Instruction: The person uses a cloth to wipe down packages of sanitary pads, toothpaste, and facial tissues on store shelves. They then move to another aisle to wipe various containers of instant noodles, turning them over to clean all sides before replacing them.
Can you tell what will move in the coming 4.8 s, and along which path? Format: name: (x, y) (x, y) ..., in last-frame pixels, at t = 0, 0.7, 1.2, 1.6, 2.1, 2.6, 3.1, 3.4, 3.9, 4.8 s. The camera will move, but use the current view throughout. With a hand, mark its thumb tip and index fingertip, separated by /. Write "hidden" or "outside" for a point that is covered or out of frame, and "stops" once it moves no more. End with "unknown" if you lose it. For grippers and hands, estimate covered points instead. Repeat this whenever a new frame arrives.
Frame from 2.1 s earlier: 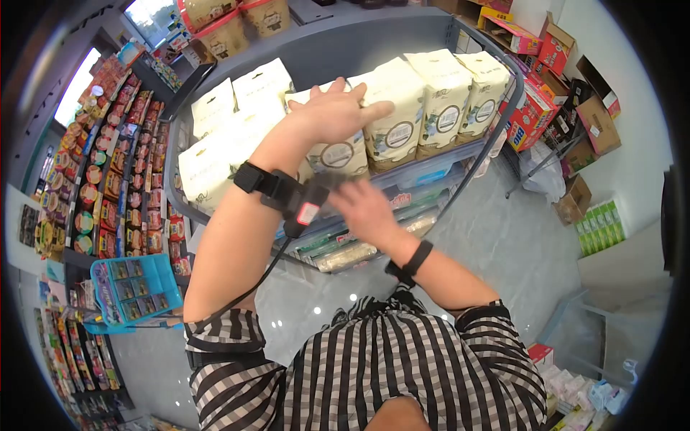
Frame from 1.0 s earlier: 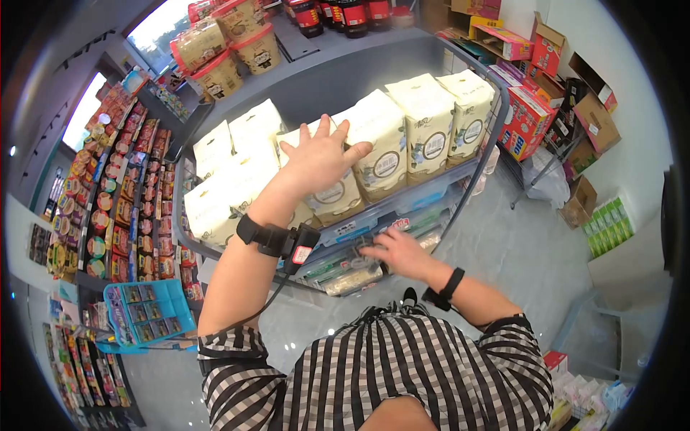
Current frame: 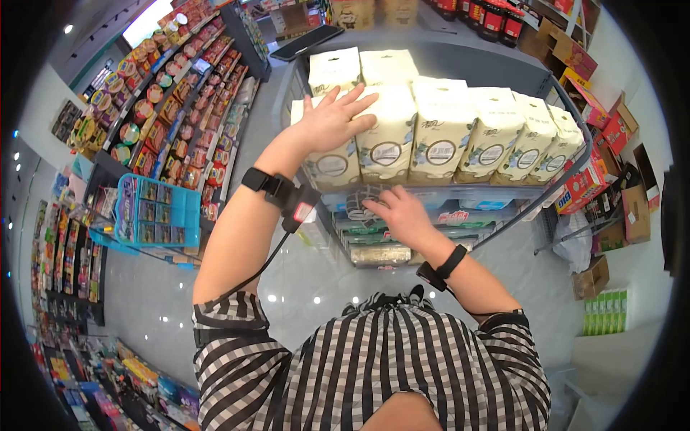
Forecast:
dark gray checked cloth: (363, 201) (349, 164) (392, 167) (419, 216) (488, 227) (541, 194) (551, 167) (533, 190) (544, 189) (518, 201)
left hand: (368, 123)/(372, 98) (371, 133)/(372, 97) (372, 136)/(372, 96) (401, 123)/(396, 82) (489, 147)/(500, 99) (561, 151)/(571, 118) (557, 144)/(563, 128) (557, 143)/(562, 128) (554, 142)/(559, 127) (566, 145)/(575, 126)
right hand: (388, 212)/(367, 198) (366, 193)/(350, 174) (414, 186)/(401, 168) (435, 232)/(423, 215) (497, 251)/(495, 232) (546, 220)/(552, 199) (551, 187)/(558, 164) (540, 209)/(536, 193) (545, 207)/(551, 187) (508, 216)/(527, 196)

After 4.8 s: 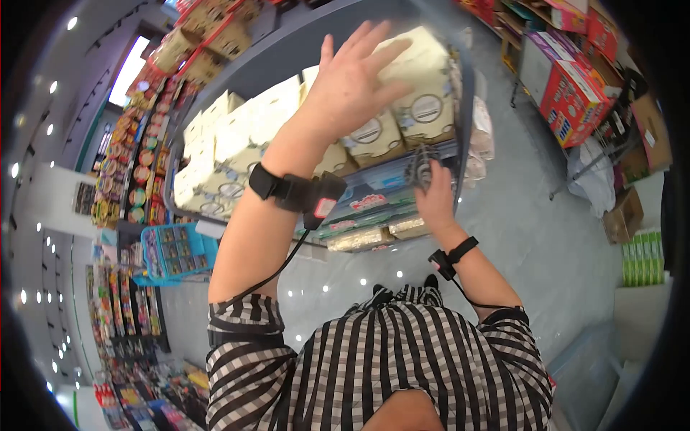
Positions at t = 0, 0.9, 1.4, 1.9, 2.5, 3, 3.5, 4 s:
dark gray checked cloth: (420, 169) (275, 211) (245, 236) (347, 196) (422, 188) (358, 206) (323, 233) (278, 248)
left hand: (392, 85)/(399, 47) (228, 318)/(224, 310) (242, 330)/(238, 320) (264, 323)/(259, 311) (299, 323)/(293, 310) (304, 325)/(296, 313) (302, 341)/(295, 332) (294, 362)/(289, 357)
right hand: (414, 191)/(429, 160) (281, 227)/(273, 208) (259, 241)/(241, 233) (367, 207)/(343, 189) (423, 201)/(417, 176) (380, 218)/(364, 200) (341, 235)/(320, 224) (293, 248)/(275, 241)

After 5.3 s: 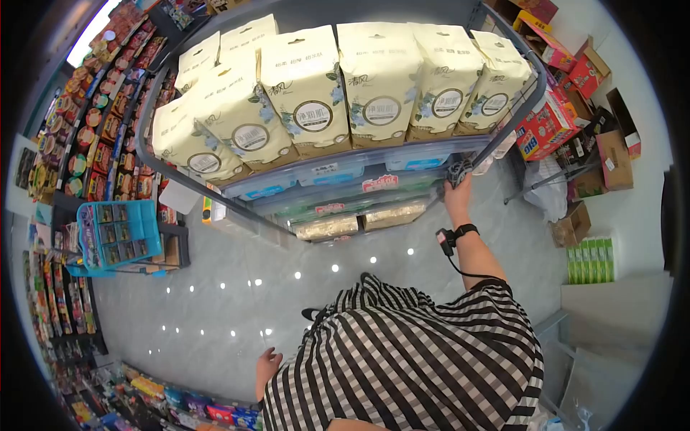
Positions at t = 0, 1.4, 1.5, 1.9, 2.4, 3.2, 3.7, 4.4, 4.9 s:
dark gray checked cloth: (458, 170) (235, 302) (213, 310) (165, 343) (129, 304) (100, 202) (117, 149) (128, 83) (137, 60)
left hand: (280, 356)/(273, 349) (245, 363)/(234, 357) (213, 353)/(198, 345) (170, 349)/(159, 337) (134, 308)/(130, 306) (101, 204)/(103, 203) (113, 146)/(116, 142) (126, 87)/(124, 88) (134, 60)/(137, 61)
right hand: (448, 182)/(468, 169) (236, 305)/(229, 296) (213, 312)/(209, 301) (167, 345)/(162, 344) (129, 305)/(128, 299) (98, 202)/(100, 200) (119, 145)/(123, 149) (127, 83)/(131, 80) (134, 64)/(137, 59)

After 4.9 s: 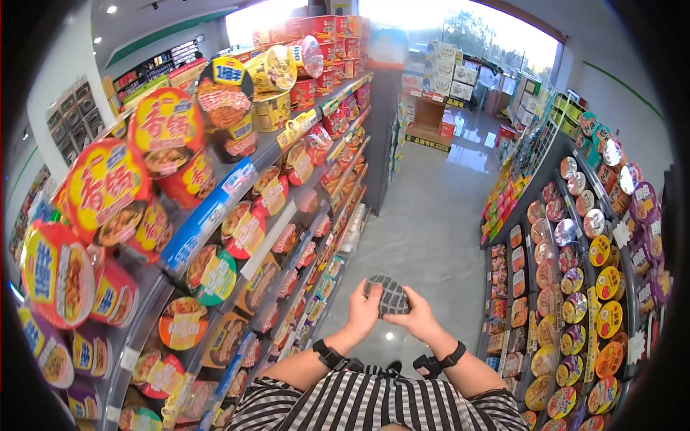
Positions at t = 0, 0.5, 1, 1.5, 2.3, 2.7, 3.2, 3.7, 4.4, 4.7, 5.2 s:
dark gray checked cloth: (388, 296) (407, 227) (396, 202) (400, 176) (381, 159) (362, 122) (365, 142) (377, 170) (391, 166) stops
red instant noodle packet: hidden (320, 139) (320, 139) (322, 137) (336, 138) (358, 155) (344, 166) (344, 157) (330, 130) stops
left hand: (378, 283)/(380, 284) (394, 221)/(388, 219) (354, 166)/(344, 147) (324, 143)/(308, 137) (344, 146)/(331, 138) (362, 156)/(353, 156) (347, 169)/(339, 168) (348, 160)/(336, 159) (324, 135)/(320, 125) (315, 137)/(311, 135) (321, 134)/(314, 130)
right hand: (383, 318)/(388, 291) (411, 231)/(404, 213) (398, 207)/(392, 197) (401, 179)/(397, 173) (388, 158)/(375, 157) (370, 129)/(360, 113) (375, 149)/(362, 139) (389, 172)/(374, 168) (400, 169)/(387, 161) stops

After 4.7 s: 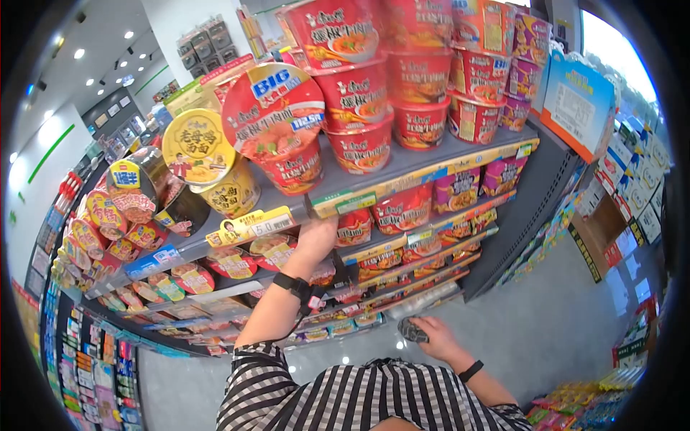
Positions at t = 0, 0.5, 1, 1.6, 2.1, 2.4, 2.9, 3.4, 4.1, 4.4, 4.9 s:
dark gray checked cloth: (413, 330) (414, 333) (405, 332) (402, 269) (310, 167) (333, 232) hidden hidden hidden hidden (321, 292)
red instant noodle packet: (351, 227) (351, 229) (351, 230) (333, 232) stops
red BIG instant noodle bowl: (273, 111) (273, 111) (273, 111) (273, 111) (278, 108) (297, 131) (327, 276) (317, 331) (336, 352) (334, 354) (318, 337)
left hand: (328, 227)/(330, 217) (338, 227)/(337, 214) (351, 239)/(336, 213) (255, 197)/(232, 170) (232, 134)/(215, 113) (238, 209)/(215, 176) (279, 274)/(306, 264) (267, 326)/(307, 311) (280, 324)/(338, 319) (278, 324)/(338, 321) (268, 323)/(315, 317)
right hand: (422, 342)/(412, 319) (421, 345)/(414, 323) (413, 344)/(404, 323) (411, 286)/(405, 243) (320, 167)/(320, 128) (344, 258)/(371, 159) (363, 315)/(361, 275) (363, 327)/(334, 306) (359, 341)/(339, 320) (352, 341)/(334, 319) (355, 307)/(335, 279)

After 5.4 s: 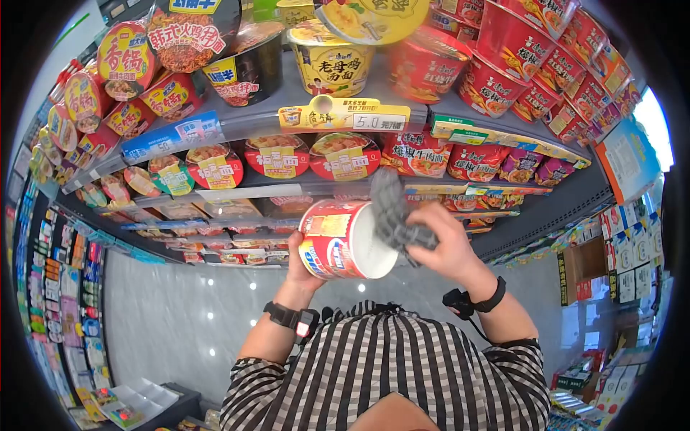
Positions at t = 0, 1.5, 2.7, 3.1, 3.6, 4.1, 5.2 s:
dark gray checked cloth: (395, 215) (380, 254) hidden (410, 282) (408, 224) (374, 236) (404, 244)
red BIG instant noodle bowl: (345, 239) (375, 290) (388, 285) (381, 255) (386, 257) (383, 217) (345, 220)
left hand: (294, 229)/(332, 217) (364, 269)/(362, 252) (361, 284)/(373, 255) (377, 283)/(349, 218) (367, 264)/(355, 220) (330, 215)/(361, 210) (295, 221)/(340, 214)
right hand: (413, 248)/(410, 225) (394, 281)/(384, 254) (398, 273)/(384, 271) (405, 252)/(394, 246) (410, 245)/(408, 220) (384, 283)/(373, 269) (416, 238)/(406, 221)

